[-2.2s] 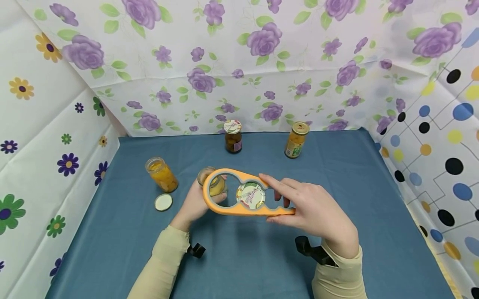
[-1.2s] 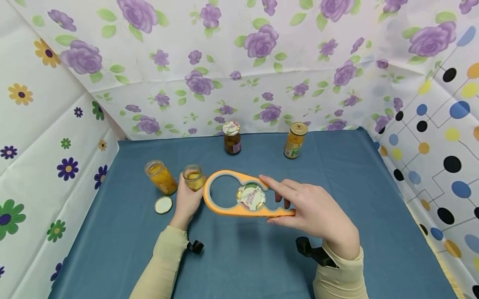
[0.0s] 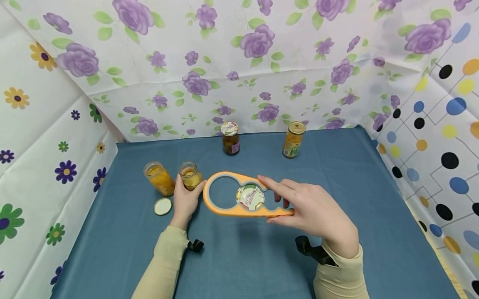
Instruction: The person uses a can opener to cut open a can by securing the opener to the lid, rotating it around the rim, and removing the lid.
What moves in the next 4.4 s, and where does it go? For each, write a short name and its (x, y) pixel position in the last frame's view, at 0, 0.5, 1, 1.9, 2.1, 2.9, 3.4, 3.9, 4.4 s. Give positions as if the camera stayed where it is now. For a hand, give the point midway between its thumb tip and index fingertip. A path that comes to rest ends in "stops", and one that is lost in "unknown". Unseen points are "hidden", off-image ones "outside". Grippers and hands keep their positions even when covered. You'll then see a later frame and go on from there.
orange jar opener: (246, 196) (247, 195) (249, 191) (240, 198) (240, 199) (239, 207) (239, 207) (238, 208) (236, 216)
white patterned jar lid: (250, 198) (251, 197) (252, 192) (244, 199) (243, 200) (243, 208) (243, 208) (242, 209) (241, 215)
left hand: (197, 173) (192, 170) (180, 169) (238, 186) (238, 187) (238, 194) (239, 196) (237, 201) (237, 208)
right hand: (260, 201) (261, 201) (262, 197) (253, 202) (252, 203) (251, 208) stops

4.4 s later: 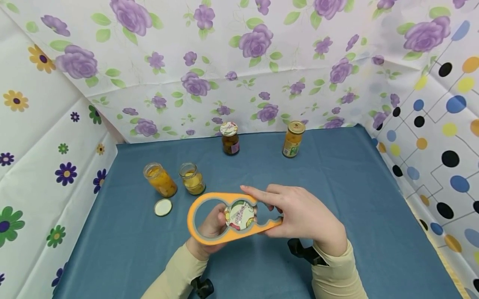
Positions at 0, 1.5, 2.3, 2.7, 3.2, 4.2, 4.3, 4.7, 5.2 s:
orange jar opener: (235, 217) (245, 207) (248, 202) (249, 202) (249, 203) (250, 203) (250, 203) (250, 202) (248, 185)
white patterned jar lid: (240, 215) (232, 201) (201, 202) (197, 203) stops
left hand: (236, 209) (233, 197) (205, 199) (201, 201) (199, 204) (198, 204) (198, 204) (198, 202) (220, 191)
right hand: (248, 209) (259, 201) (261, 199) (262, 201) (262, 202) (262, 201) (262, 202) (263, 201) (258, 185)

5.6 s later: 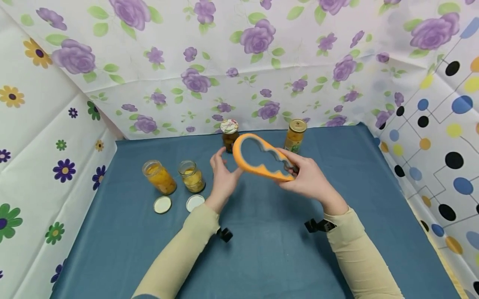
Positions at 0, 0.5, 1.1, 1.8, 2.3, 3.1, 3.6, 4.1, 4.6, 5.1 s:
orange jar opener: (262, 159) (266, 149) (260, 153) (260, 154) (247, 171) (243, 179) (243, 180) (244, 179) (248, 182) (251, 192)
glass jar of dark brown food: (230, 139) (231, 139) (229, 138) (233, 151) (241, 189) (242, 196) (241, 197) (241, 195) (244, 198) (248, 207)
white patterned jar lid: (229, 125) (229, 127) (229, 127) (233, 138) (244, 175) (248, 180) (248, 182) (247, 179) (251, 182) (255, 192)
left hand: (232, 154) (228, 135) (231, 136) (238, 150) (245, 185) (250, 190) (247, 188) (249, 190) (250, 192) (253, 200)
right hand: (270, 166) (273, 161) (271, 164) (273, 164) (263, 177) (259, 175) (259, 177) (257, 186) (263, 192) (270, 194)

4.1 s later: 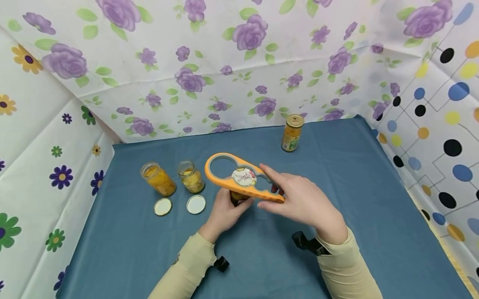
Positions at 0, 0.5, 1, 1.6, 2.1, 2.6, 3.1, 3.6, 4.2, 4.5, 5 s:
orange jar opener: (242, 177) (246, 180) (250, 190) (248, 196) (244, 209) (244, 211) (245, 205) (246, 203) (251, 187) (257, 174) (260, 168)
glass jar of dark brown food: (239, 194) (242, 197) (246, 205) (243, 213) (245, 217) (247, 222) (248, 226) (247, 223) (246, 211) (246, 202) (241, 193)
white patterned jar lid: (244, 177) (247, 180) (251, 190) (248, 196) (246, 208) (245, 210) (246, 205) (247, 202) (252, 187) (258, 174) (261, 168)
left hand: (248, 188) (249, 190) (252, 197) (253, 207) (252, 215) (252, 216) (249, 216) (249, 214) (252, 208) (252, 199) (245, 187)
right hand: (256, 184) (262, 189) (269, 191) (269, 196) (268, 198) (269, 198) (270, 197) (271, 195) (274, 186) (279, 177) (282, 174)

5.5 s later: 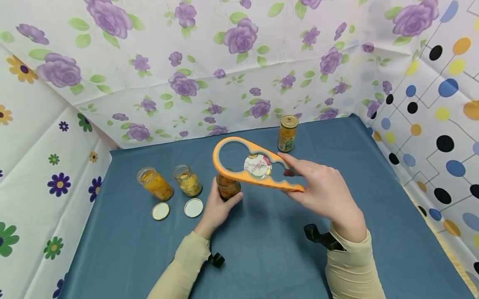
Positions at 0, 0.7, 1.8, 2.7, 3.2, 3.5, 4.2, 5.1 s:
orange jar opener: (256, 166) (260, 159) (260, 162) (259, 164) (260, 163) (257, 165) (241, 181) (242, 196)
glass jar of dark brown food: (228, 186) (232, 172) stops
white patterned jar lid: (257, 166) (263, 160) (263, 162) (262, 164) (262, 163) (258, 165) (242, 182) (247, 196)
left hand: (234, 182) (234, 170) (232, 171) (205, 162) (204, 178) (219, 177) (237, 173) (245, 188)
right hand: (277, 172) (283, 168) (282, 169) (281, 171) (281, 170) (279, 172) (265, 182) (262, 190)

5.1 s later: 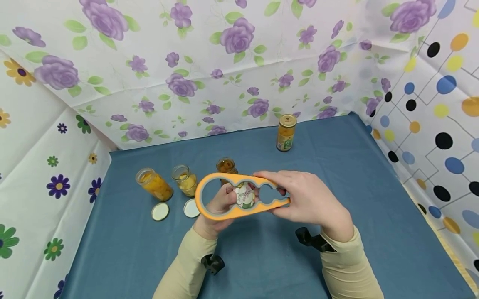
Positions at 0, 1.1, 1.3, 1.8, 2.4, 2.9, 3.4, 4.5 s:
orange jar opener: (240, 196) (254, 168) (260, 159) (264, 154) (261, 157) (261, 157) (266, 158) (308, 135)
white patterned jar lid: (244, 196) (227, 176) (225, 181) (230, 200) (232, 202) (232, 202) (233, 202) hidden
left hand: (243, 188) (229, 178) (229, 179) (235, 199) (235, 202) (234, 202) (238, 197) (276, 138)
right hand: (259, 190) (274, 172) (276, 167) (281, 163) (277, 166) (277, 166) (280, 167) (316, 146)

